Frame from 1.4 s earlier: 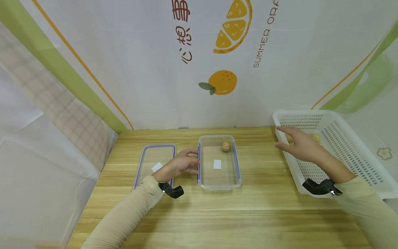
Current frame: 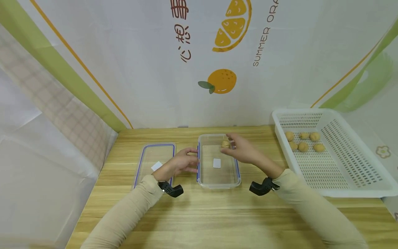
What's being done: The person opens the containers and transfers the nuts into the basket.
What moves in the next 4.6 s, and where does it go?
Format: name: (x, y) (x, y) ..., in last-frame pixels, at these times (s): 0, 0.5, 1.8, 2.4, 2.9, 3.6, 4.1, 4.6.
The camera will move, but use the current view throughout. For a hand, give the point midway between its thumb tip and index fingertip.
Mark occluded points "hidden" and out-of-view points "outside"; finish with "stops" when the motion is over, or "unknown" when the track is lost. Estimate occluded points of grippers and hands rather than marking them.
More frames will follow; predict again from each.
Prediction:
light brown walnut: (226, 145) (226, 145) (216, 145) (214, 146) (214, 146) (213, 146) (213, 144) (215, 140)
right hand: (221, 142) (214, 146) (212, 146) (209, 148) (210, 149) (208, 148) (207, 145) (209, 142)

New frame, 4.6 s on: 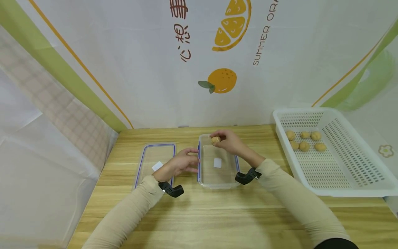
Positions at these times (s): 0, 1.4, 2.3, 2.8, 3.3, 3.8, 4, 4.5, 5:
light brown walnut: (216, 140) (254, 133) (287, 136) (300, 136) (306, 140) (303, 147) (302, 149) (300, 155) (300, 156)
right hand: (209, 141) (248, 134) (281, 136) (296, 136) (303, 139) (299, 147) (299, 150) (297, 154) (296, 157)

